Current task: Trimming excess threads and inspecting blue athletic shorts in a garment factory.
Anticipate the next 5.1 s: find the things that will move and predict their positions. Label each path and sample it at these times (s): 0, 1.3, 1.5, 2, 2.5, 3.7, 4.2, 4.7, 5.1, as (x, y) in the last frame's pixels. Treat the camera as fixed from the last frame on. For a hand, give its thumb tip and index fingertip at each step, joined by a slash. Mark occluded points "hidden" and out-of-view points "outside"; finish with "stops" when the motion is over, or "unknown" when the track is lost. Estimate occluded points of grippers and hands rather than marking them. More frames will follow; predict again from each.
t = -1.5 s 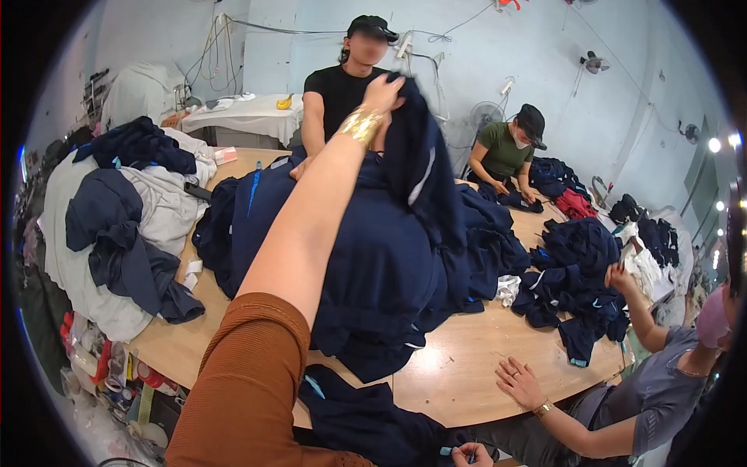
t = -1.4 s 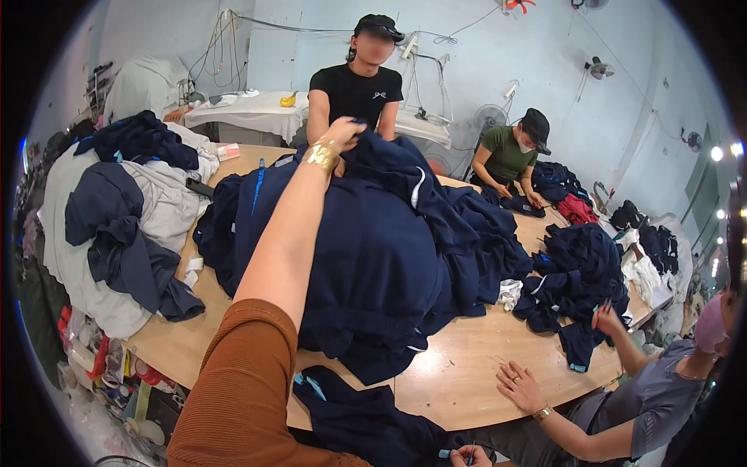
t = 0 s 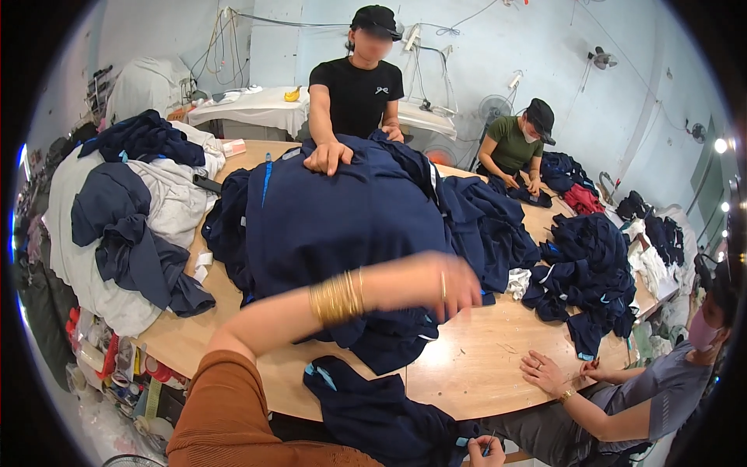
navy shorts with light blue stripes: (379, 418) (382, 408) (409, 424) (433, 422) (445, 424) (445, 430) (448, 430) stops
blue thread snips: (488, 447) (484, 441) (504, 421) (493, 441) (488, 438) (497, 443) (484, 445) stops
left hand: (460, 301)/(468, 299) (467, 419)/(470, 423) (482, 362)/(489, 364) (469, 409)/(476, 402) (476, 413)/(482, 411) (477, 421)/(484, 421) stops
right hand: (473, 439)/(476, 440) (468, 437)/(475, 427) (482, 417)/(490, 408) (475, 433)/(491, 426) (476, 434)/(486, 439) (485, 440)/(496, 444) (475, 440)/(489, 442) stops

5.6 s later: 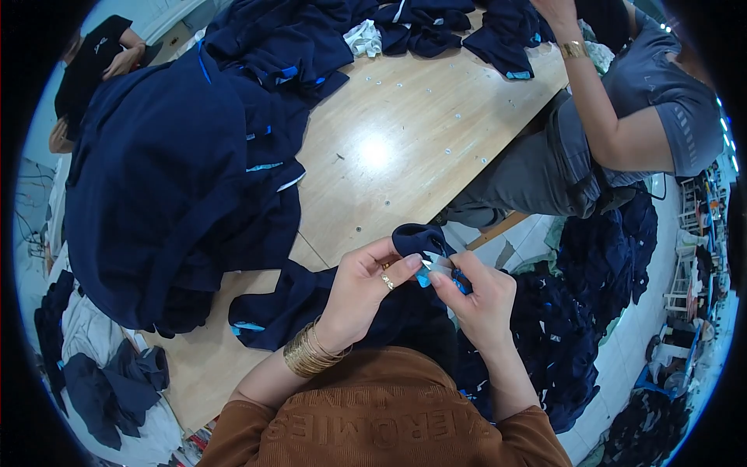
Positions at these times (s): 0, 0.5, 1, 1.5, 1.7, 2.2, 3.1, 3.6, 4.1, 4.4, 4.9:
navy shorts with light blue stripes: (391, 306) (390, 307) (387, 313) (384, 311) (383, 312) (314, 305) (366, 312) (379, 311) stops
blue thread snips: (449, 272) (446, 270) (440, 271) (437, 270) (457, 262) (471, 278) (452, 290) (458, 280) (432, 281) (424, 281) (439, 289)
left hand: (415, 258)/(424, 250) (414, 257)/(424, 247) (405, 263)/(415, 249) (403, 263)/(412, 252) (398, 259)/(410, 247) (406, 260)/(416, 257) (390, 256)/(400, 242) (380, 263)/(391, 249) (388, 265)/(398, 247) (388, 268)/(399, 252) (374, 264)/(382, 250)
right hand: (427, 277)/(452, 272) (426, 275)/(449, 274) (426, 275)/(445, 275) (420, 276)/(442, 277) (438, 269)/(448, 269) (442, 272)/(450, 253) (426, 286)/(436, 280) (432, 277)/(445, 259) (415, 285)/(432, 275) (411, 285)/(429, 275) (411, 291)/(431, 264)

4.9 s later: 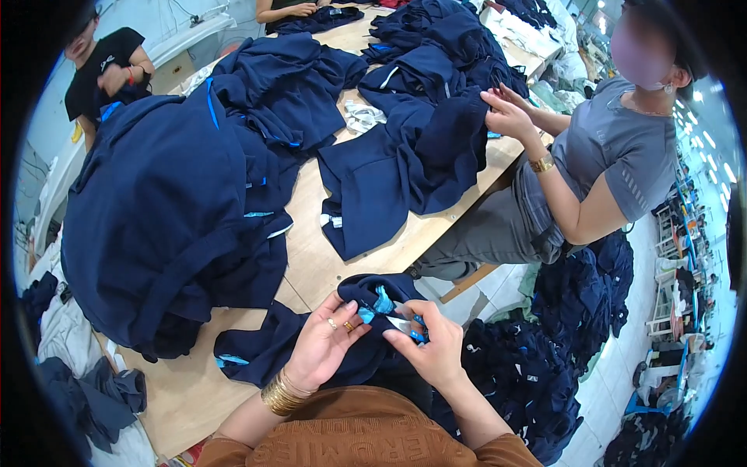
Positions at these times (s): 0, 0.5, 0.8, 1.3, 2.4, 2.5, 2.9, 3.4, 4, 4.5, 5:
blue thread snips: (410, 328) (419, 304) (420, 297) (428, 309) (411, 320) (411, 320) (412, 320) (411, 318) (420, 311) (406, 305) (433, 319)
left hand: (353, 306)/(359, 294) (360, 299)/(357, 263) (364, 294)/(357, 254) (366, 291)/(359, 248) (367, 287)/(352, 249) (366, 286)/(353, 251) (366, 289)/(357, 257) (369, 290)/(352, 249) (370, 295)/(350, 253) (369, 299)/(351, 258) (388, 307)/(392, 294)
right hand: (385, 329)/(403, 307) (387, 309)/(391, 309) (390, 304)/(396, 302) (397, 313)/(406, 302) (396, 325)/(412, 314) (395, 325)/(412, 314) (395, 324)/(413, 316) (396, 323)/(413, 313) (401, 318)/(418, 308) (391, 317)/(407, 306) (412, 324)/(409, 319)

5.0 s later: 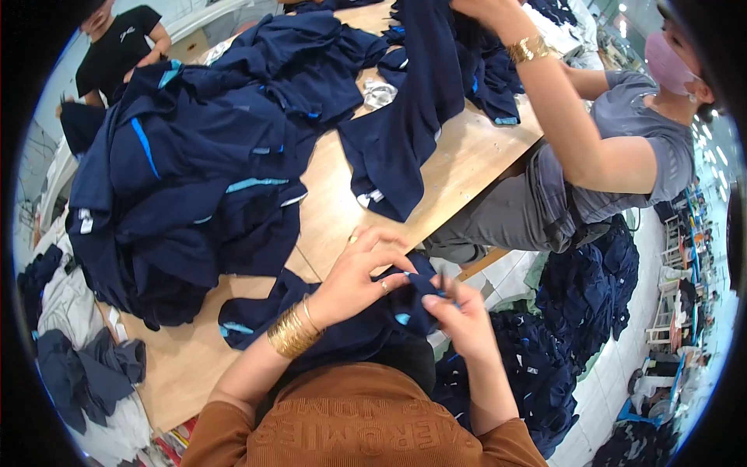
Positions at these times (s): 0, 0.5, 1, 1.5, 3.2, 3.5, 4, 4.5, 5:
navy shorts with light blue stripes: (364, 327) (362, 338) (338, 327) (319, 338) (302, 280) (285, 258) (220, 227) (251, 212) (204, 232)
blue thread snips: (446, 292) (501, 294) (521, 260) (514, 273) (394, 312) (379, 230) (254, 44) outside outside
left hand: (402, 278)/(406, 264) (423, 306)/(429, 289) (348, 287)/(363, 274) (334, 302)/(342, 288) (305, 336)/(303, 321) (249, 274)/(233, 237) (156, 131)/(170, 102) (96, 204)/(111, 175) (47, 163)/(63, 169)
right hand: (425, 296)/(422, 291) (451, 302)/(450, 287) (466, 262)/(469, 255) (471, 266)/(472, 258) (401, 309)/(378, 290) (342, 242)/(350, 230) (257, 67)/(263, 35) outside (513, 21)/(519, 26)

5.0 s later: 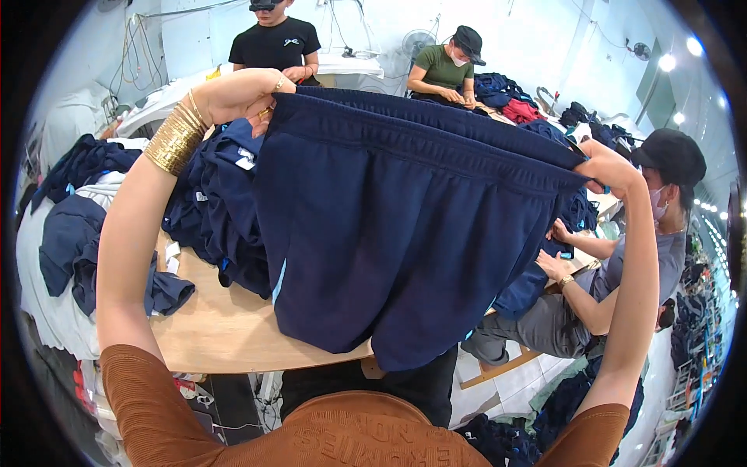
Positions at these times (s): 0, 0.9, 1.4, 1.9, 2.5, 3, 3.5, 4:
navy shorts with light blue stripes: (403, 222) (440, 188) (412, 216) (489, 230) (415, 323) (406, 335) (409, 322) (412, 339)
blue thread snips: (580, 149) (611, 121) (561, 151) (599, 226) (474, 399) (490, 336) (469, 319) (499, 272)
left hand: (292, 90)/(297, 108) (248, 40)/(261, 40) (261, 50)/(273, 39) (296, 209)/(311, 190) (346, 381)/(330, 373) (365, 317)/(364, 301) (367, 324)/(371, 313) (354, 358)/(361, 351)
right hand: (577, 177)/(579, 181) (595, 139)/(590, 124) (555, 170)/(550, 165) (588, 254)/(582, 223) (458, 416)/(462, 395) (476, 346)/(480, 335) (456, 326)/(467, 306) (488, 278)/(487, 280)

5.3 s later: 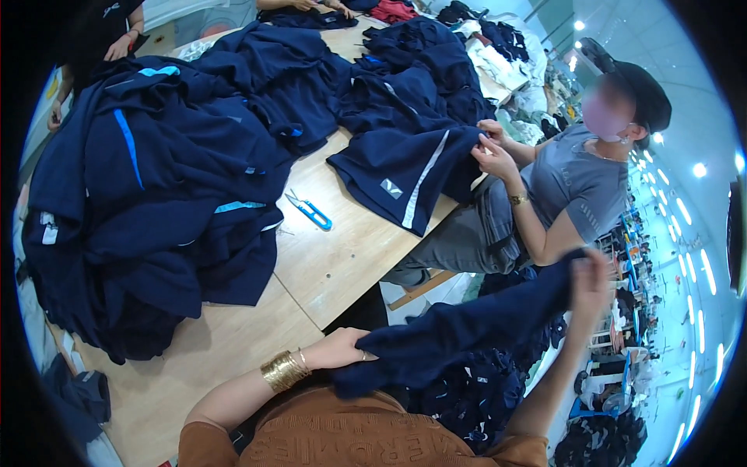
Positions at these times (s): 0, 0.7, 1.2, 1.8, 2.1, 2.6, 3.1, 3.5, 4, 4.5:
navy shorts with light blue stripes: (455, 327) (388, 322) (415, 344) (455, 330) (507, 334) (446, 357) (384, 354) (385, 355) (410, 330) (446, 360)
left hand: (371, 357)/(374, 342) (383, 346)/(375, 294) (443, 320)/(443, 328) (431, 334)/(424, 297) (420, 330)/(423, 304) (379, 316)/(374, 317) (381, 372)/(350, 359) (378, 371)/(349, 361) (414, 325)/(416, 309) (498, 443)/(514, 408)
right hand: (574, 276)/(585, 261) (393, 330)/(400, 330) (449, 338)/(448, 333) (449, 321)/(452, 293) (474, 356)/(472, 341) (531, 355)/(530, 357) (590, 302)/(600, 258) (660, 223)/(640, 252) (501, 319)/(509, 304) (415, 374)/(409, 366)

